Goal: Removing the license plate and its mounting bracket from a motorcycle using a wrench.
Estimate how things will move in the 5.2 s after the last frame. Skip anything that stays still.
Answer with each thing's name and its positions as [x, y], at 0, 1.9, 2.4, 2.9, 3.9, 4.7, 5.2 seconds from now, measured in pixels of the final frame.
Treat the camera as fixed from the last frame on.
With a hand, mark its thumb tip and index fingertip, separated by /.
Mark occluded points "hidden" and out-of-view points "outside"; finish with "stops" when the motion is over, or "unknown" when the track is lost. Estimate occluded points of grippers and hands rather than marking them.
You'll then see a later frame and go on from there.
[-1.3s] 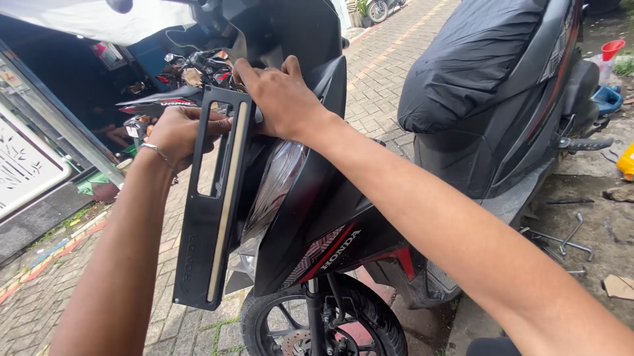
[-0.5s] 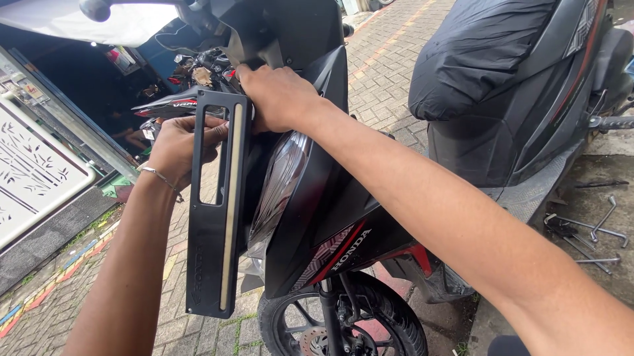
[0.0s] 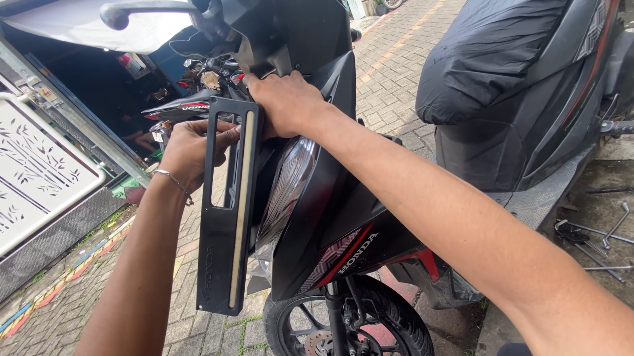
black plastic license plate holder: [228, 206] [271, 234] [280, 257] hidden hidden hidden [285, 202]
left hand: [246, 129]/[238, 130] [137, 289]/[138, 297] [135, 340]/outside outside outside outside unknown

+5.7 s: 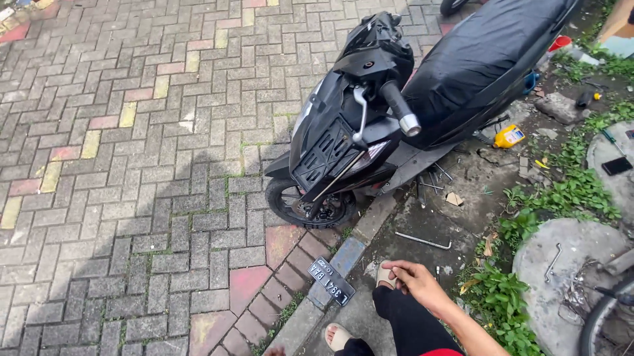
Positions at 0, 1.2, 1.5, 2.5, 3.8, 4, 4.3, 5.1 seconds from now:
black plastic license plate holder: [328, 158] [360, 222] [360, 228] [364, 226] [344, 190] [333, 183] [321, 177] [295, 187]
small metal bolt: hidden hidden hidden [431, 169] hidden hidden [365, 167] [343, 166]
right hand: [397, 271]/[384, 271] [477, 221]/[458, 211] [471, 212]/[468, 204] [440, 173]/[431, 166] [471, 225]/[465, 225] [462, 216]/[455, 215] [372, 171]/[366, 169] [360, 158]/[346, 156]

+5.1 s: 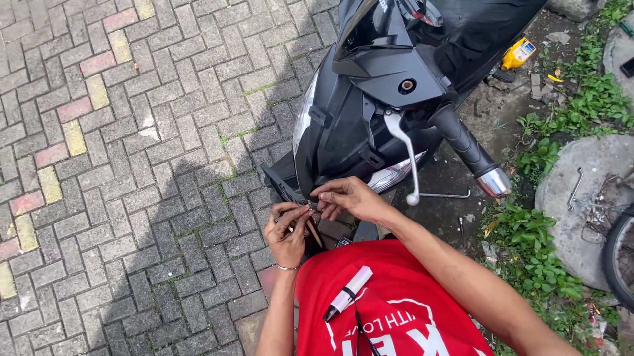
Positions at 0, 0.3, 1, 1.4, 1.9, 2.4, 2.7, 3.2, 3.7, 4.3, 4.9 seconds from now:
black plastic license plate holder: [287, 196] [292, 197] [324, 191] [307, 194] [290, 139] [304, 175] [306, 180] [320, 140] [313, 147] [337, 135] [333, 130]
small metal bolt: [313, 205] [326, 202] [364, 206] hidden hidden hidden hidden hidden hidden hidden hidden
left hand: [309, 209]/[308, 206] [322, 212]/[326, 210] [350, 214]/[364, 209] [313, 193]/[304, 187] [334, 189]/[345, 188] [334, 211]/[340, 210] [337, 219]/[342, 215] [360, 196]/[360, 200] [345, 202]/[348, 206] [366, 195]/[368, 198] [364, 199]/[366, 186]
right hand: [320, 196]/[311, 194] [334, 201]/[330, 206] [370, 205]/[365, 203] [389, 174]/[388, 173] [383, 169]/[384, 165] [379, 169]/[380, 164] [380, 170]/[379, 164] [377, 164]/[377, 160] [380, 171]/[380, 165] stops

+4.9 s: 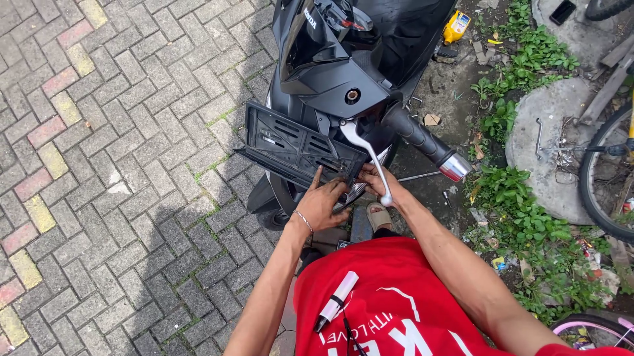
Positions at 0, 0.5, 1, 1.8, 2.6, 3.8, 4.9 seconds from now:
black plastic license plate holder: [300, 148] [301, 158] [301, 158] [298, 157] [294, 158] [299, 160] [302, 162]
left hand: [347, 207]/[345, 194] [342, 171]/[342, 167] [343, 173]/[340, 170] [344, 174]/[341, 170] [344, 176]/[341, 170] [344, 181]/[343, 170] [342, 175]/[343, 172]
right hand: [355, 172]/[353, 169] [356, 172]/[353, 168] [366, 167]/[361, 164] [354, 180]/[343, 167] [345, 171]/[342, 169] [343, 173]/[357, 162] [348, 161]/[353, 161]

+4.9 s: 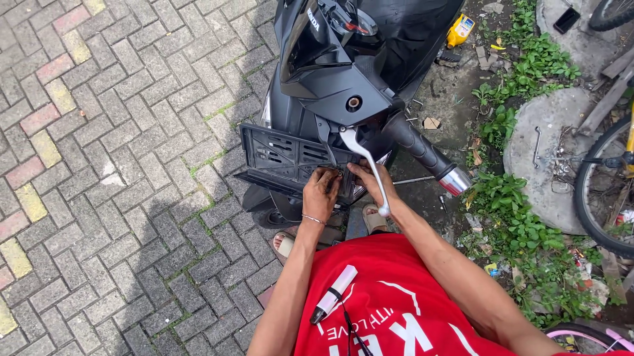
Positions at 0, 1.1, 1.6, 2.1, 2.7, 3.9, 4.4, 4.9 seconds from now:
black plastic license plate holder: [297, 163] [308, 180] [312, 190] [310, 189] [308, 185] [302, 187] stops
right hand: [345, 164]/[350, 163] [356, 157]/[354, 169] [355, 160]/[351, 165] [351, 167]/[349, 161] [351, 167]/[350, 162] [353, 169]/[352, 162] [353, 174]/[353, 166] [352, 175]/[352, 168]

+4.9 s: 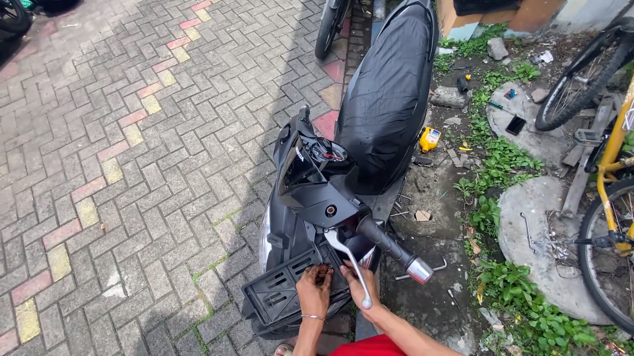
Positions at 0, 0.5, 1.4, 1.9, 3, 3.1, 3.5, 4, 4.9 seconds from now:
black plastic license plate holder: [294, 287] [293, 286] [291, 279] [291, 281] [288, 267] [288, 268] [287, 258] stops

